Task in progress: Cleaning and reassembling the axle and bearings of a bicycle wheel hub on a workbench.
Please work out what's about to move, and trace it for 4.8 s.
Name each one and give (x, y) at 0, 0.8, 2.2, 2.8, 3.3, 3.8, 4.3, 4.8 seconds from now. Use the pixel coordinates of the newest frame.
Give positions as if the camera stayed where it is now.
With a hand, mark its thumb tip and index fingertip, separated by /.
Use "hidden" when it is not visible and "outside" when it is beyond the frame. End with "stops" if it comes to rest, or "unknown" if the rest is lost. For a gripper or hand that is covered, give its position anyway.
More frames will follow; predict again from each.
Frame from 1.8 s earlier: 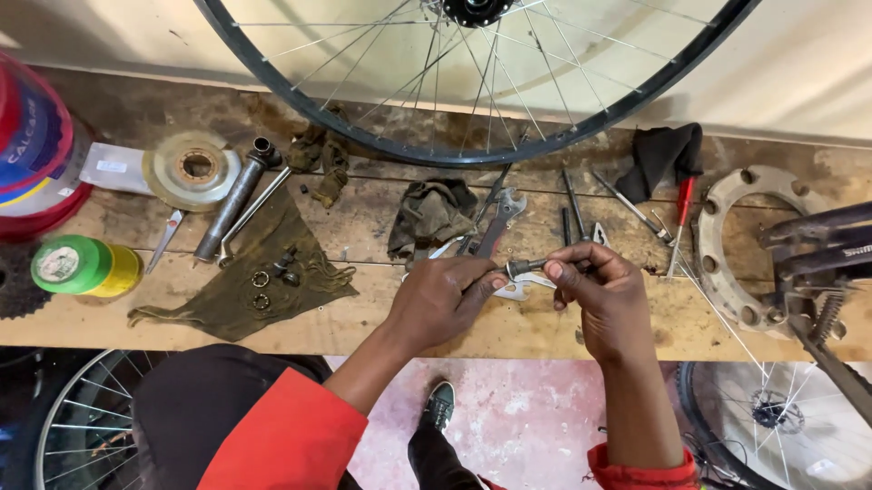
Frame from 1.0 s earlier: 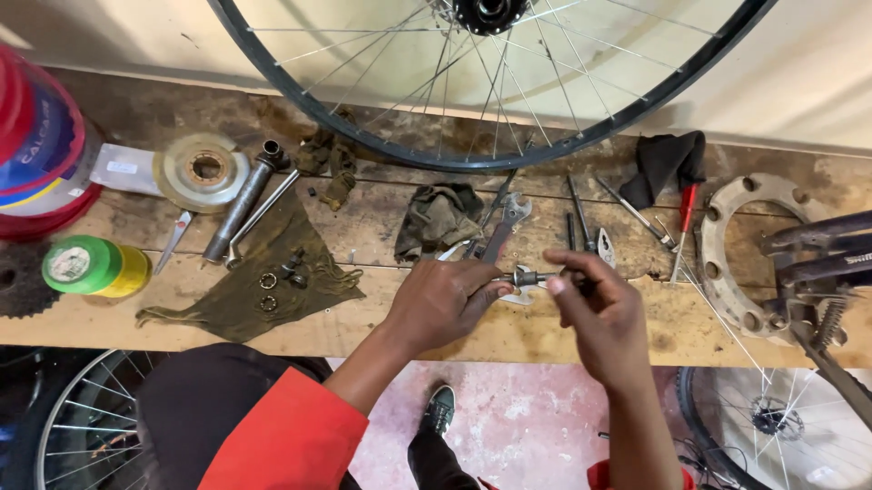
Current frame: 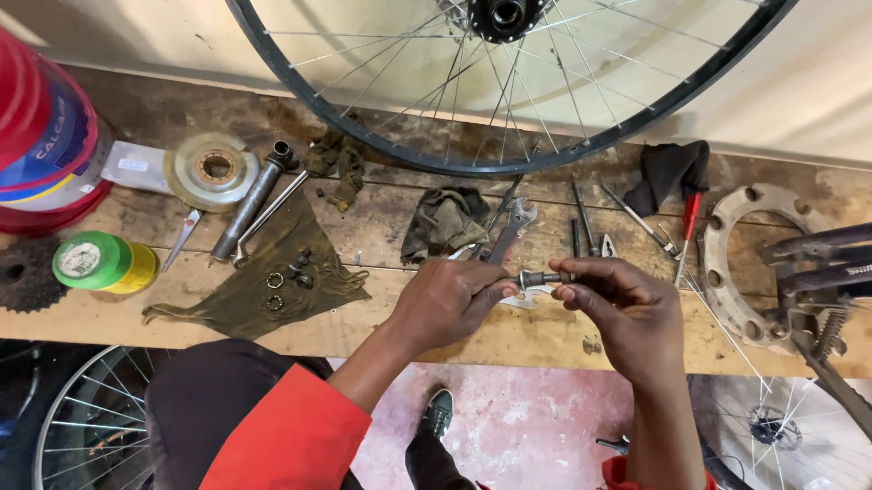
right hand: (557, 289)/(566, 262) (554, 289)/(563, 271) (557, 287)/(561, 291) (556, 282)/(556, 303) (561, 281)/(557, 311) (560, 273)/(564, 314) (553, 280)/(551, 296) (569, 258)/(558, 322)

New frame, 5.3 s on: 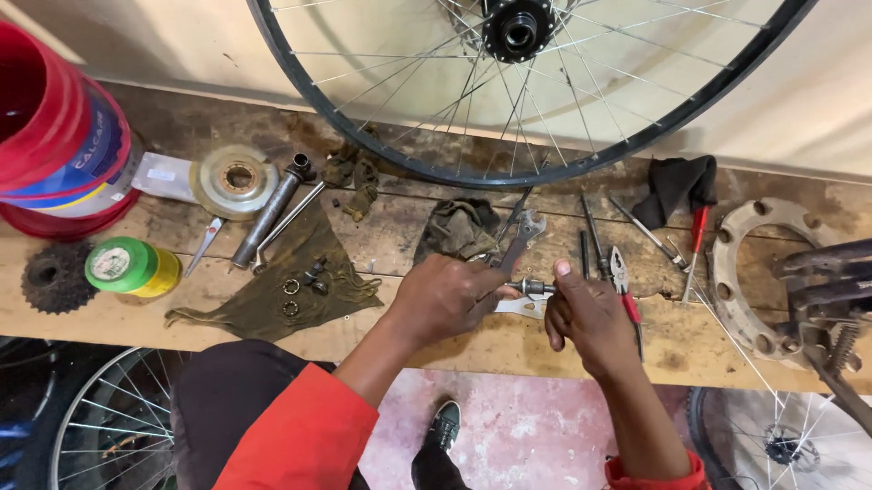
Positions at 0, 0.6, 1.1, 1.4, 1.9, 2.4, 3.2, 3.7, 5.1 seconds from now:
right hand: (562, 265)/(565, 330) (567, 260)/(561, 334) (552, 263)/(552, 326) (552, 280)/(553, 283) (561, 265)/(557, 318) (561, 268)/(549, 299) (552, 289)/(557, 272) (552, 289)/(557, 272) (566, 277)/(554, 307)

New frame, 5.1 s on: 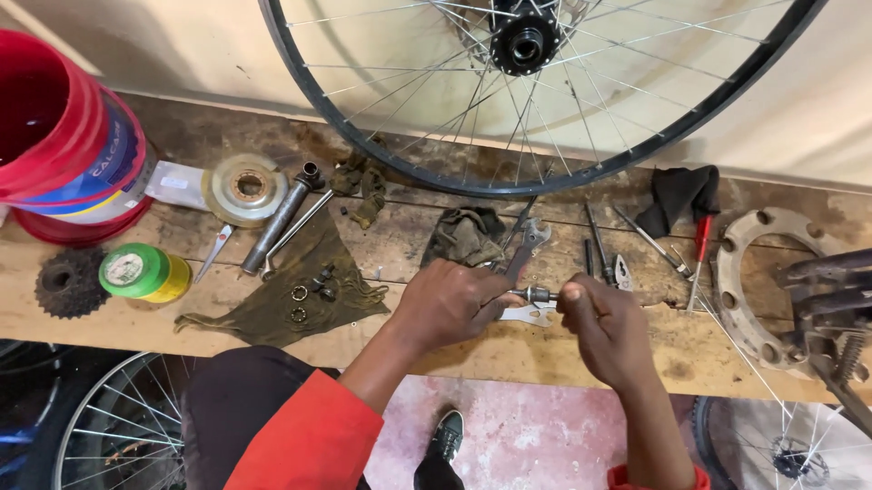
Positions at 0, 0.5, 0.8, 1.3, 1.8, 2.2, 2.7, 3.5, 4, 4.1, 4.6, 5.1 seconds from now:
right hand: (573, 285)/(561, 315) (567, 285)/(557, 316) (560, 303)/(561, 300) (559, 314)/(567, 291) (559, 311)/(564, 296) (559, 301)/(556, 310) (564, 291)/(561, 320) (547, 320)/(559, 289) (549, 315)/(560, 284) (551, 309)/(559, 287) (553, 312)/(563, 289) (553, 309)/(560, 294)

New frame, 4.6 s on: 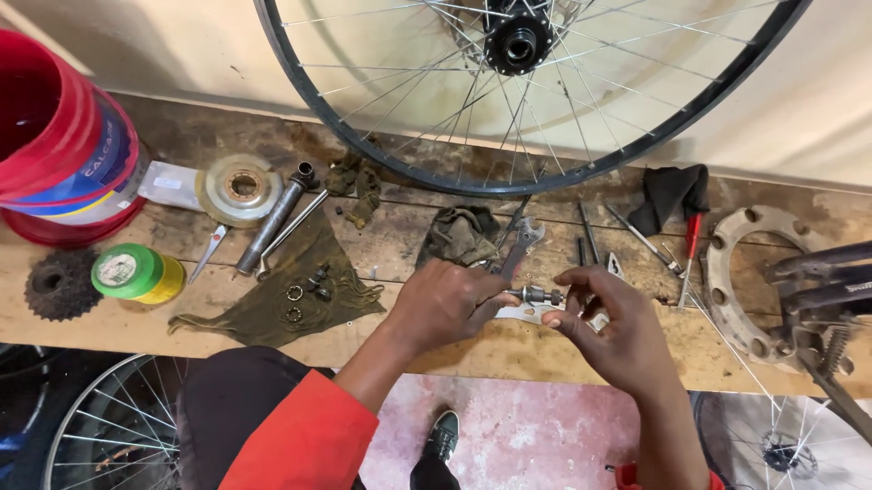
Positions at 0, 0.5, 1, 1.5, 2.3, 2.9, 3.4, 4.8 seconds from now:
right hand: (548, 310)/(558, 287) (548, 306)/(554, 292) (559, 288)/(554, 312) (554, 292)/(554, 311) (554, 294)/(557, 305) (548, 302)/(555, 290) (555, 279)/(559, 339) (559, 282)/(561, 333)

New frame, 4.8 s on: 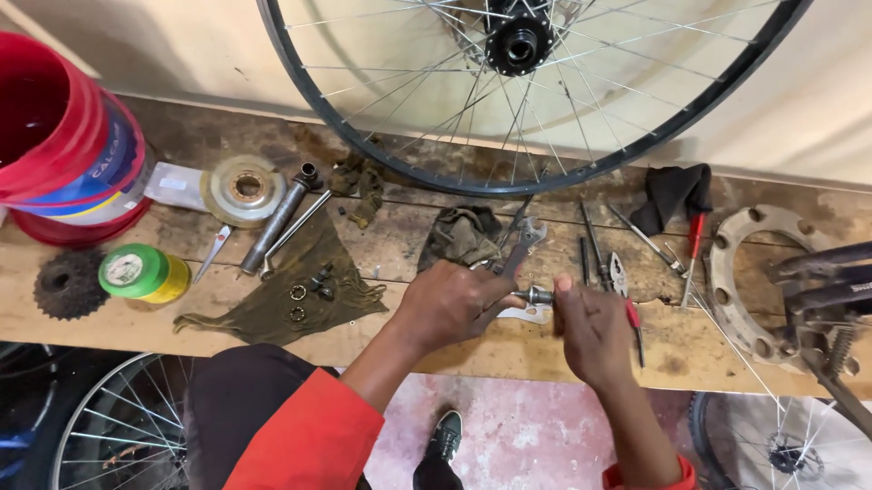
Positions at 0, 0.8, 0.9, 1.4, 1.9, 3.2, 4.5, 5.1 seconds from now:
steel hub axle with cone and nut: (527, 295) (527, 295) (525, 294) (528, 302) (529, 313) (540, 302) (531, 314) (517, 309)
red-handled pliers: (624, 294) (624, 294) (624, 294) (624, 294) (624, 294) (622, 305) (587, 459) (557, 404)
left hand: (522, 303)/(509, 296) (518, 303)/(512, 294) (515, 303)/(514, 294) (515, 308)/(506, 301) (517, 319)/(510, 309) (536, 343)/(542, 307) (537, 333)/(548, 318) (521, 354)/(495, 330)
right hand: (559, 282)/(561, 333) (549, 301)/(551, 307) (548, 303)/(552, 305) (563, 288)/(568, 350) (560, 298)/(552, 354) (620, 330)/(629, 332) (581, 450)/(517, 429) (573, 374)/(538, 451)

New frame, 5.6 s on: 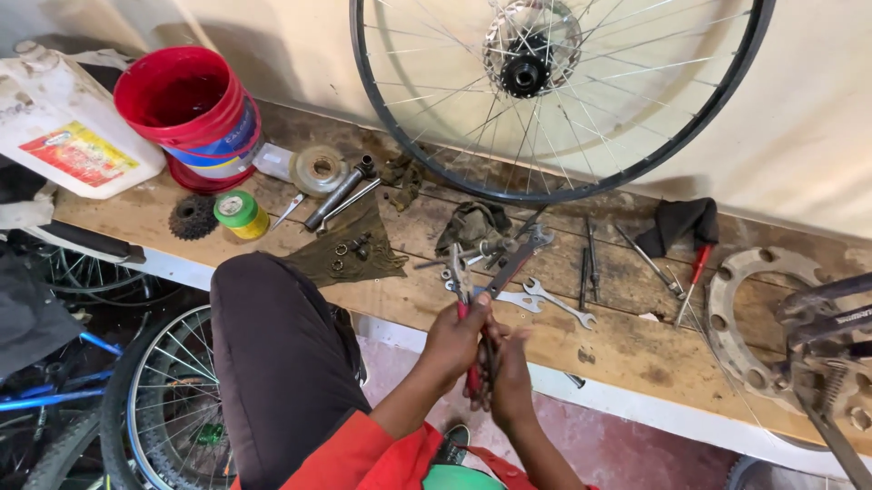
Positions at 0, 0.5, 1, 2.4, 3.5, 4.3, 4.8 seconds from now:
steel hub axle with cone and nut: (461, 259) (485, 274) (502, 282) (468, 267) (476, 249) (477, 255) (469, 282)
red-handled pliers: (465, 308) (469, 306) (481, 306) (446, 290) (455, 274) (455, 279) (450, 298)
adjustable wrench: (522, 256) (522, 256) (522, 256) (533, 244) (592, 234) (586, 242) (561, 256)
left hand: (485, 294)/(492, 328) (487, 315)/(475, 344) (487, 335)/(485, 344) (464, 309)/(461, 326) (464, 299)/(461, 312) (475, 301)/(471, 314) (485, 306)/(479, 320)
right hand: (522, 328)/(467, 343) (506, 296)/(506, 273) (486, 273)/(482, 261) (524, 264)/(529, 271) (561, 245)/(558, 255) (554, 258)/(553, 261) (532, 268)/(538, 280)

